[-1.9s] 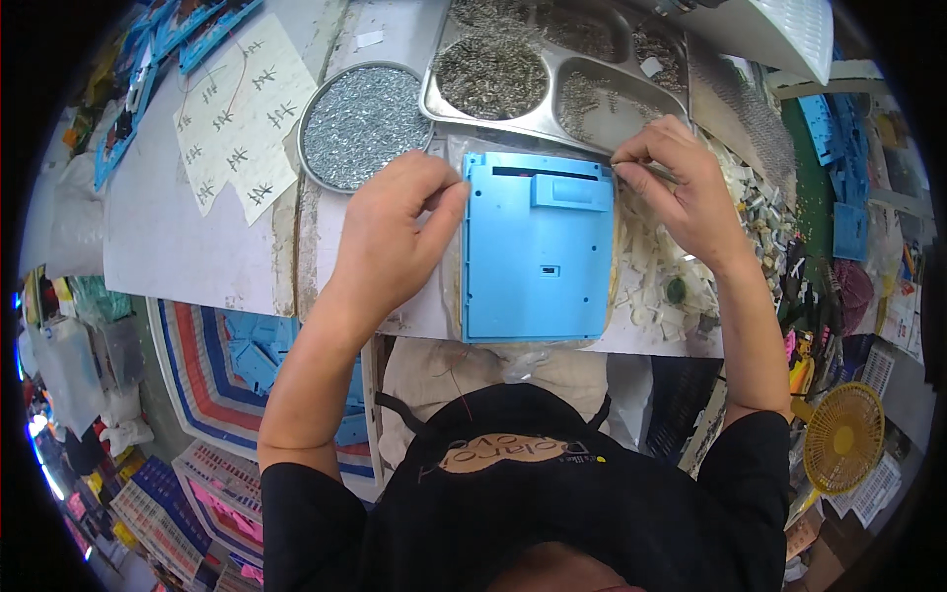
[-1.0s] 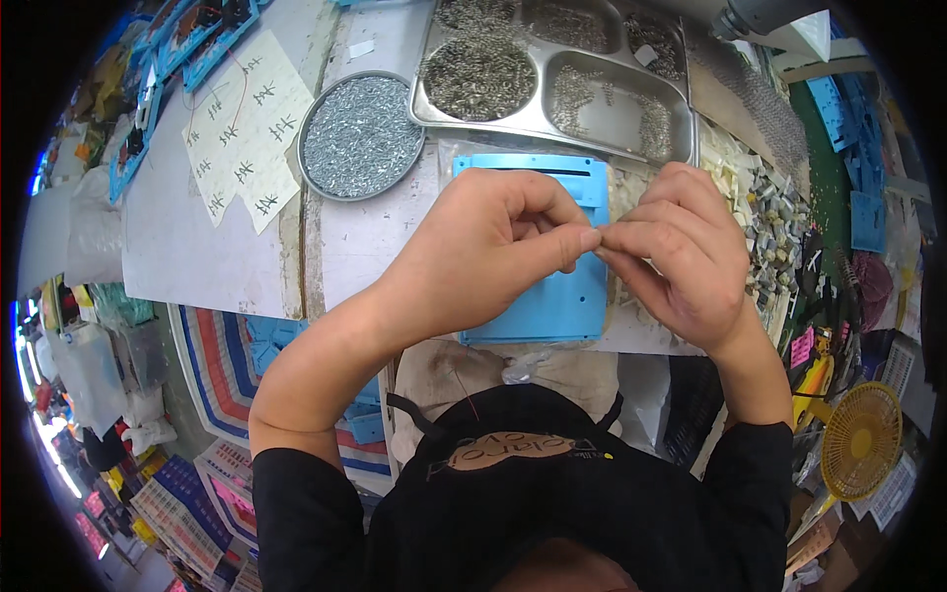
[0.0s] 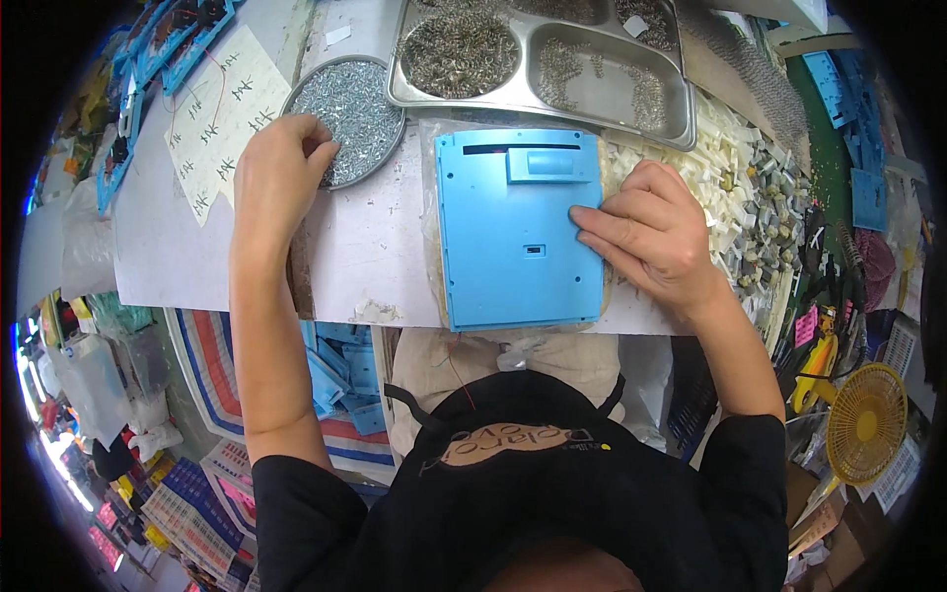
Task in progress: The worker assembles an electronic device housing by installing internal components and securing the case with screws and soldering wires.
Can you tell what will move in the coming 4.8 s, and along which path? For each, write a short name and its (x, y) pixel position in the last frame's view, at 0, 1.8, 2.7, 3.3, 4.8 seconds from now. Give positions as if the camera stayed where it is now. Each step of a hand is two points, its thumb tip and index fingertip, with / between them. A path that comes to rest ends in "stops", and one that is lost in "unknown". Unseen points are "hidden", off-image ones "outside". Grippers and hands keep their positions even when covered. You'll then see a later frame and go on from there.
gray electric screwdriver: hidden hidden (803, 417) (804, 397) (796, 433)
left hand: (328, 137)/(316, 137) (320, 125)/(307, 131) (576, 320)/(585, 312) (573, 323)/(577, 313) (581, 338)/(588, 328)

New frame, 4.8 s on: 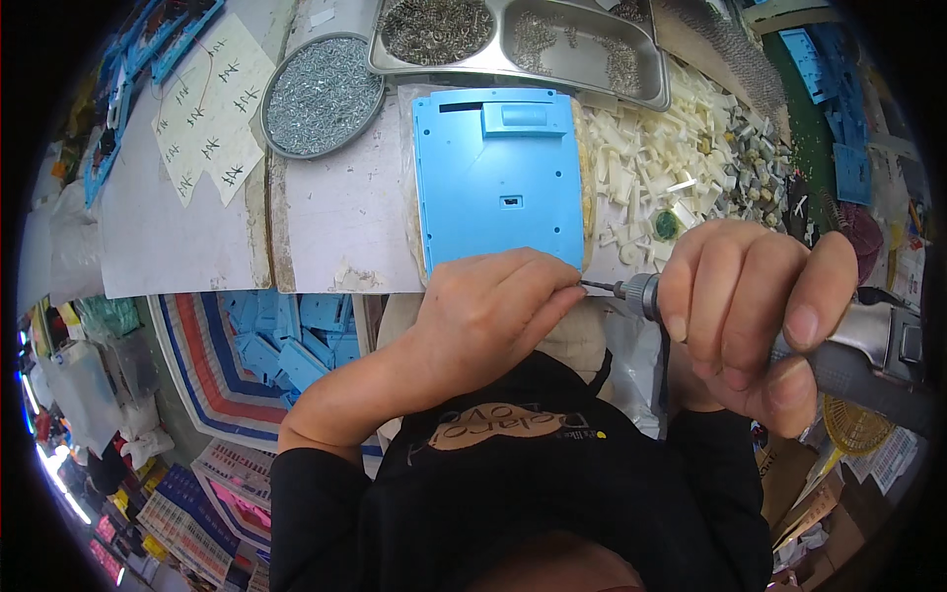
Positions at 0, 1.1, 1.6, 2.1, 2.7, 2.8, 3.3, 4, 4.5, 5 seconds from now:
gray electric screwdriver: (806, 337) (777, 339) (748, 178) (722, 33) (748, 207) (749, 240) (765, 204) outside outside outside
left hand: (564, 292)/(570, 278) (507, 238)/(505, 232) (511, 237)/(509, 228) (514, 244)/(512, 233) (517, 244)/(505, 239) (520, 244)/(505, 237) (523, 248)/(519, 234) (327, 117)/(315, 112) (334, 114)/(332, 106) (387, 178)/(377, 171)
right hand: (776, 402)/(807, 320) (633, 345)/(674, 317) (638, 197)/(654, 172) (627, 18)/(642, 29) (699, 292)/(692, 210) (631, 304)/(643, 229) (825, 348)/(780, 215) outside (378, 18)/(398, 12) (381, 76)/(409, 60)

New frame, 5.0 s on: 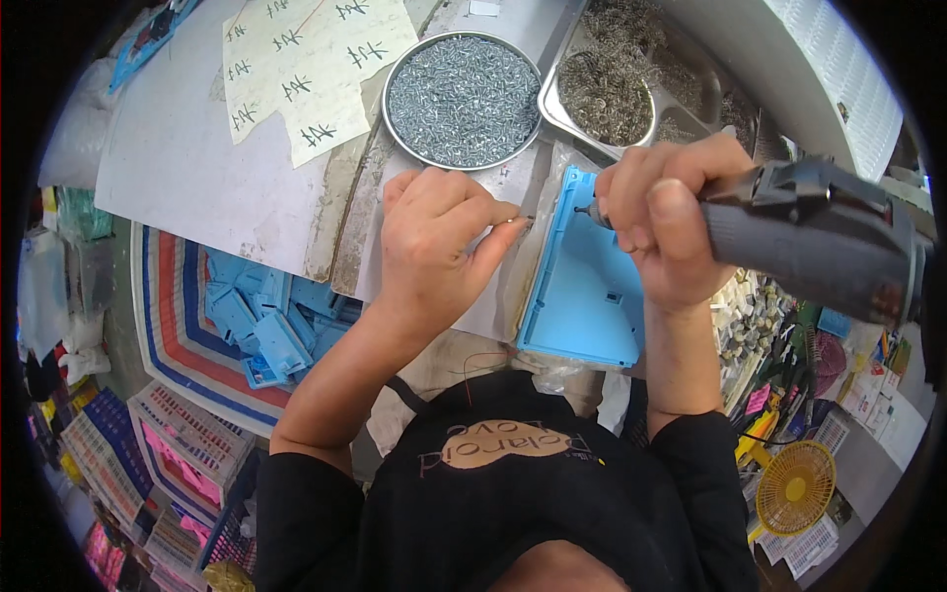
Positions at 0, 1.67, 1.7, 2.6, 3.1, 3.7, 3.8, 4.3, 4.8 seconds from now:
gray electric screwdriver: (769, 229) (717, 401) (722, 405) (738, 482) (715, 492) (684, 435) (684, 433) (676, 515) (643, 506)
left hand: (507, 225)/(507, 217) (476, 107)/(458, 115) (480, 111)/(459, 123) (536, 346)/(550, 337) (530, 342)/(542, 334) (494, 301)/(480, 305) (501, 314)/(503, 307) (527, 337)/(524, 334) (513, 338)/(558, 309)
right hand: (637, 189)/(655, 182) (635, 397)/(637, 323) (645, 401)/(644, 325) (781, 558)/(792, 498) (741, 533)/(738, 474) (530, 391)/(584, 345) (537, 390)/(581, 340) (643, 527)/(656, 439) (522, 442)/(552, 426)

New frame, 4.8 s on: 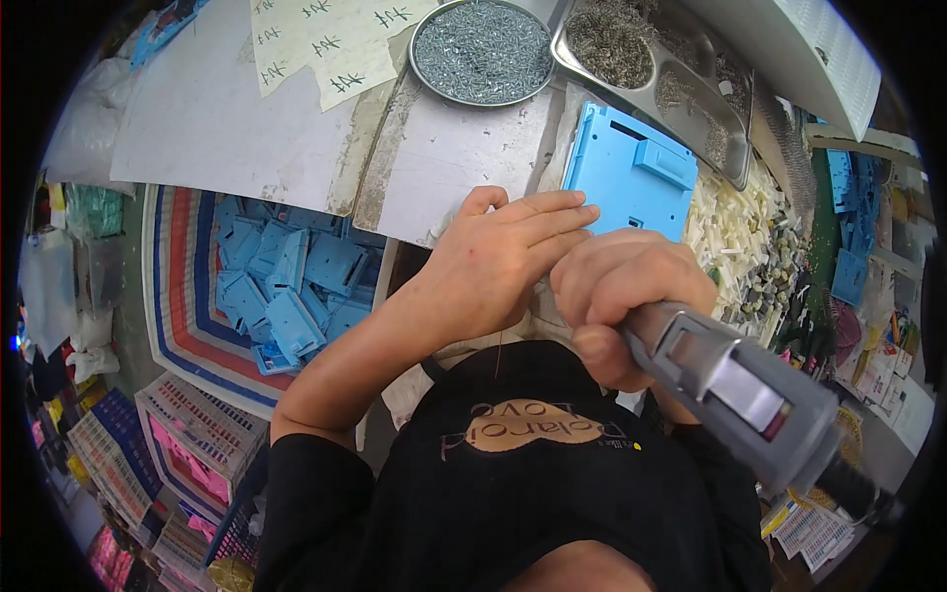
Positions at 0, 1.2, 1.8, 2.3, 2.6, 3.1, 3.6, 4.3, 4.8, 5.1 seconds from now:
gray electric screwdriver: (710, 377) (831, 249) (866, 325) (871, 261) (870, 245) (891, 219) (891, 219) hidden hidden hidden
open blue housing with circuit board and wires: hidden outside outside outside outside outside (656, 219) (615, 203) stops
left hand: (538, 268)/(582, 234) (615, 254)/(652, 233) (616, 132)/(637, 105) (284, 311)/(272, 333) outside outside (635, 385)/(677, 347) (568, 288)/(589, 259) (617, 236)/(642, 190) (588, 327)/(619, 311)
right hand: (565, 326)/(595, 309) (780, 201)/(769, 184) (875, 326)/(875, 285) (856, 236)/(849, 212) (852, 247)/(846, 186) (884, 281)/(913, 287) (716, 204)/(654, 198) (672, 208)/(684, 214) (641, 329)/(659, 308) (595, 403)/(612, 381)

